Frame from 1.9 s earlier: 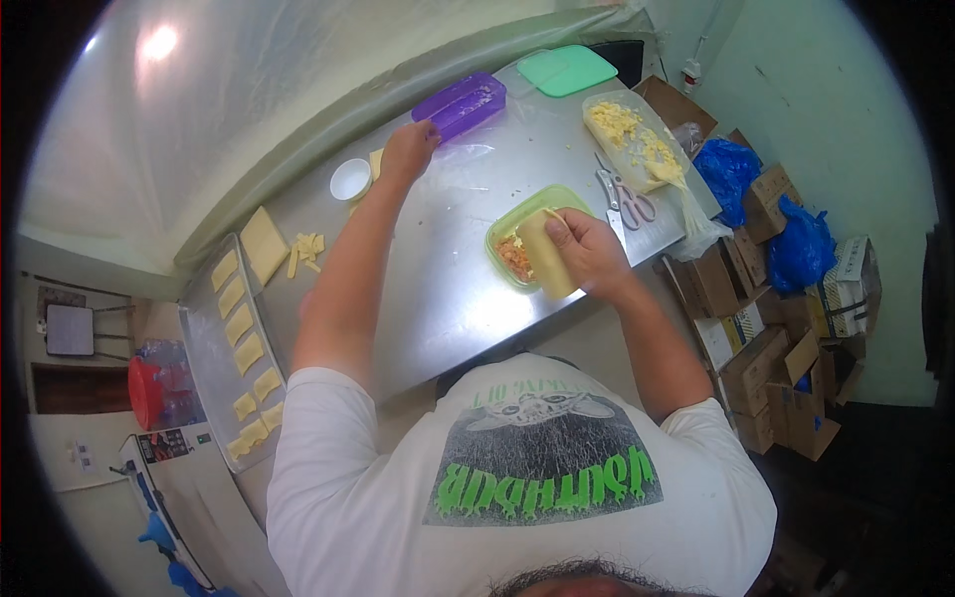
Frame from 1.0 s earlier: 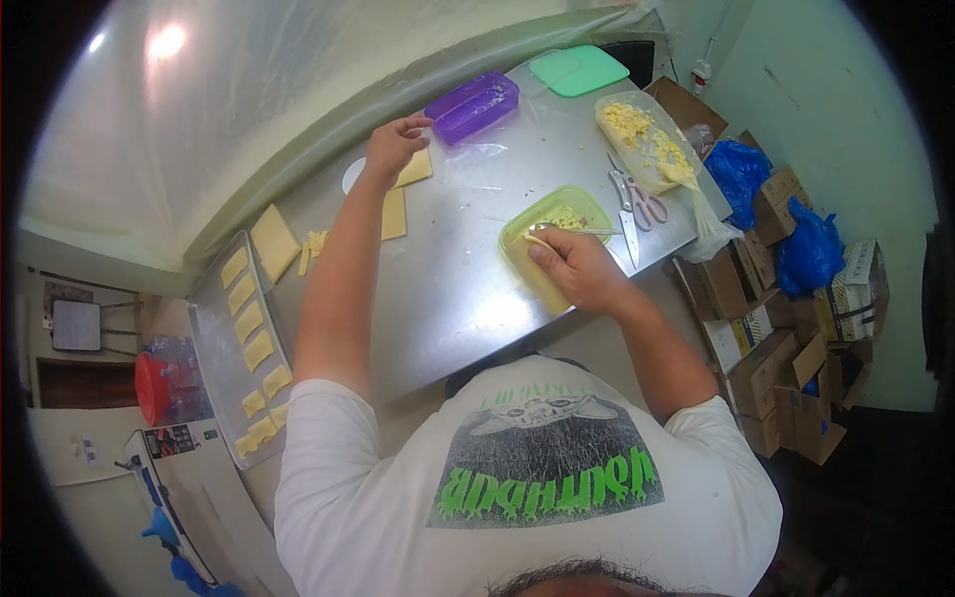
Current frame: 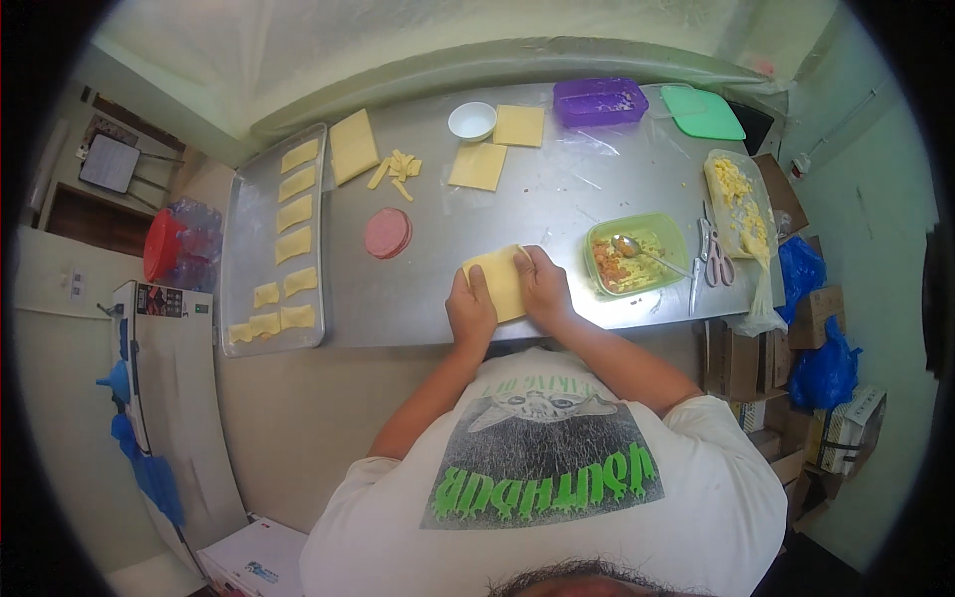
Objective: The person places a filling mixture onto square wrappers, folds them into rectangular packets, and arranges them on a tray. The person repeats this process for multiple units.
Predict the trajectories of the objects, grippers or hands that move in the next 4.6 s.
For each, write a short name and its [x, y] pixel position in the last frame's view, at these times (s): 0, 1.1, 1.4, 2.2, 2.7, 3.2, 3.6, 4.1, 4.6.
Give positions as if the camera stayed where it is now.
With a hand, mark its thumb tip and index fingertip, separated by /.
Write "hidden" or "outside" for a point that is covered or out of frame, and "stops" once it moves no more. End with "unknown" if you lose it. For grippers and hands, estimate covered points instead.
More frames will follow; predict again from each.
square yellow dough wrapper: [497, 284] [497, 279] [496, 280] [493, 276] [491, 276] [491, 278] [494, 283] [479, 237] [491, 282]
left hand: [477, 267]/[481, 272] [454, 260]/[467, 270] [456, 261]/[464, 267] [468, 258]/[473, 252] [455, 258]/[467, 265] [449, 260]/[470, 263] [458, 267]/[466, 278] [449, 271]/[456, 264] [471, 268]/[470, 249]
right hand: [518, 254]/[519, 260] [536, 241]/[531, 257] [530, 247]/[521, 256] [505, 266]/[500, 249] [515, 245]/[514, 247] [516, 247]/[511, 257] [527, 252]/[524, 256] [520, 256]/[509, 242] [503, 266]/[491, 245]

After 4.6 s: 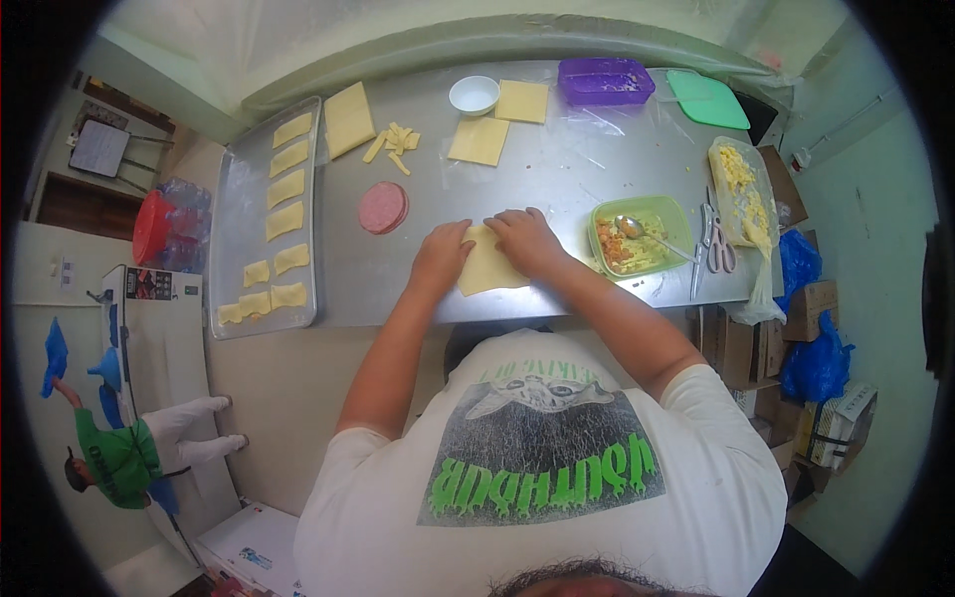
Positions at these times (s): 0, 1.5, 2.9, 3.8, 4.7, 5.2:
green container of filling: [640, 236] [640, 236] [640, 233] [642, 226] [647, 215] [646, 218]
metal spoon: [652, 237] [652, 237] [644, 249] [651, 262] [654, 249] [667, 232]
left hand: [469, 245]/[468, 225] [474, 297]/[479, 289] [594, 259]/[583, 252] [598, 250]/[590, 247] [605, 237]/[596, 231] [528, 236]/[531, 233]
right hand: [502, 243]/[490, 221] [508, 300]/[495, 285] [658, 251]/[663, 247] [669, 271]/[674, 268] [679, 253]/[684, 246] [697, 237]/[700, 232]

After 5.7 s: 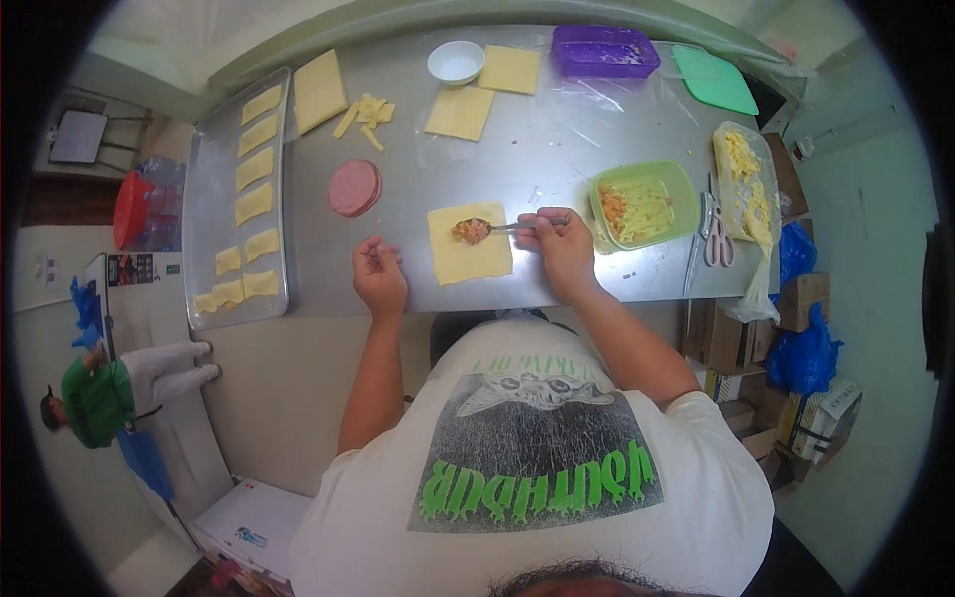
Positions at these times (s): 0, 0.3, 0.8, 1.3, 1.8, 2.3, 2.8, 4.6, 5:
metal spoon: [506, 228] [504, 233] [506, 227] [680, 206] [640, 225] [640, 240] [662, 214] [517, 219] [505, 231]
left hand: [381, 246]/[379, 238] [387, 251]/[383, 244] [386, 252]/[383, 244] [419, 242]/[414, 231] [595, 223]/[579, 204] [587, 216]/[580, 205] [583, 214]/[576, 202] [392, 244]/[388, 234] [396, 245]/[393, 237]
right hand: [540, 218]/[539, 214] [532, 227]/[539, 225] [538, 225]/[544, 223] [702, 216]/[708, 217] [659, 235]/[664, 233] [659, 258]/[656, 247] [684, 215]/[691, 211] [551, 207]/[558, 203] [532, 224]/[542, 225]

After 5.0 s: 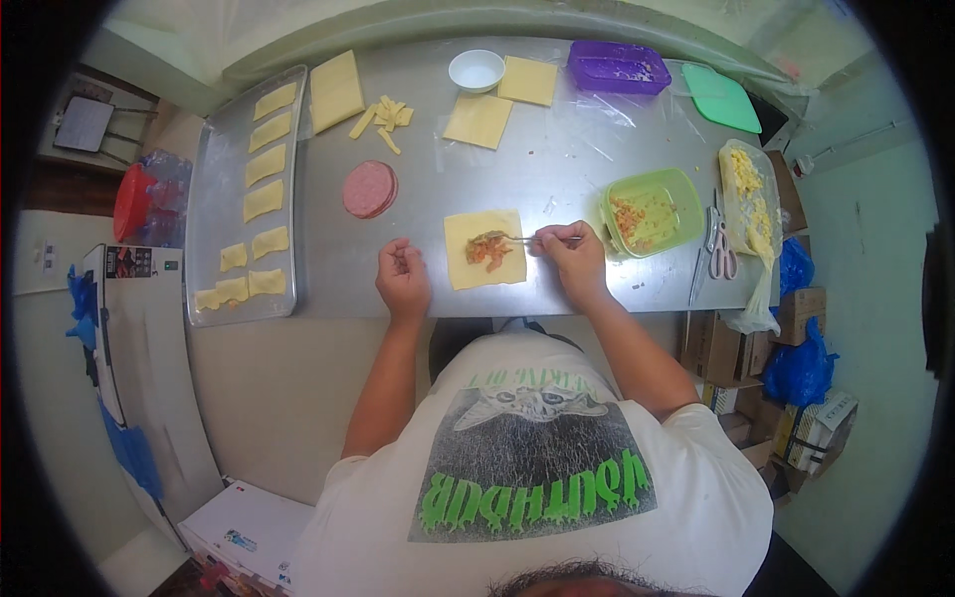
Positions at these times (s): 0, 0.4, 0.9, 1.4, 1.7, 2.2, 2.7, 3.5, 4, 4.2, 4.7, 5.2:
metal spoon: [519, 239] [524, 237] [537, 268] [519, 244] [529, 243] [525, 247] [538, 243] [519, 248] [519, 236] [511, 247] [638, 207] [644, 204]
right hand: [546, 233]/[556, 235] [555, 236]/[565, 236] [563, 259]/[575, 258] [543, 241]/[555, 241] [555, 242]/[567, 243] [552, 249]/[562, 248] [562, 250]/[574, 249] [546, 244]/[555, 242] [544, 231]/[552, 228] [533, 242]/[541, 238] [668, 211]/[686, 208] [663, 199]/[672, 197]

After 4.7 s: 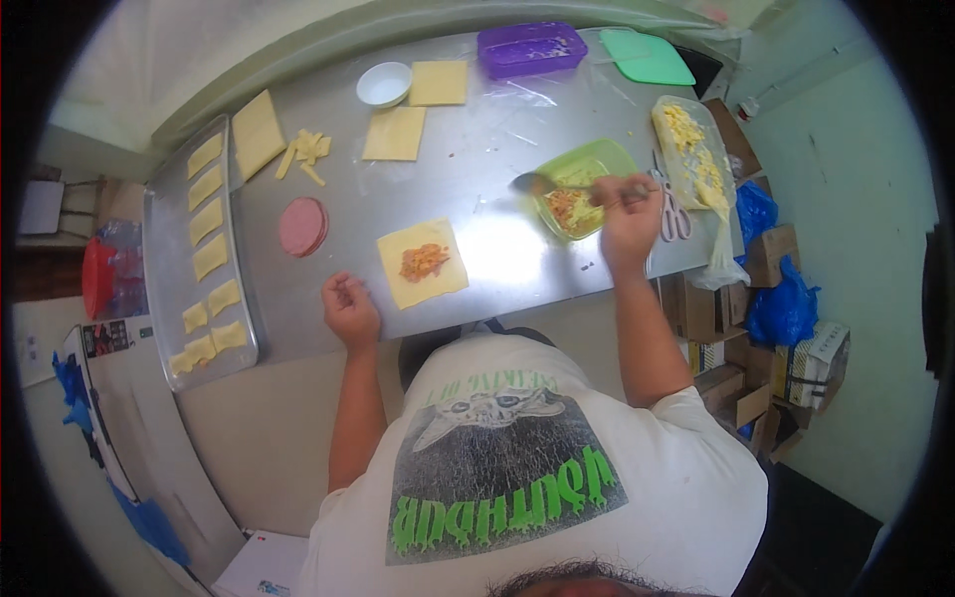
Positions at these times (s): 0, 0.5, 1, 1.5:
metal spoon: [570, 188] [579, 183] [582, 186] [457, 249]
right hand: [602, 186]/[622, 179] [599, 173]/[608, 169] [609, 177]/[618, 174] [478, 244]/[480, 242]

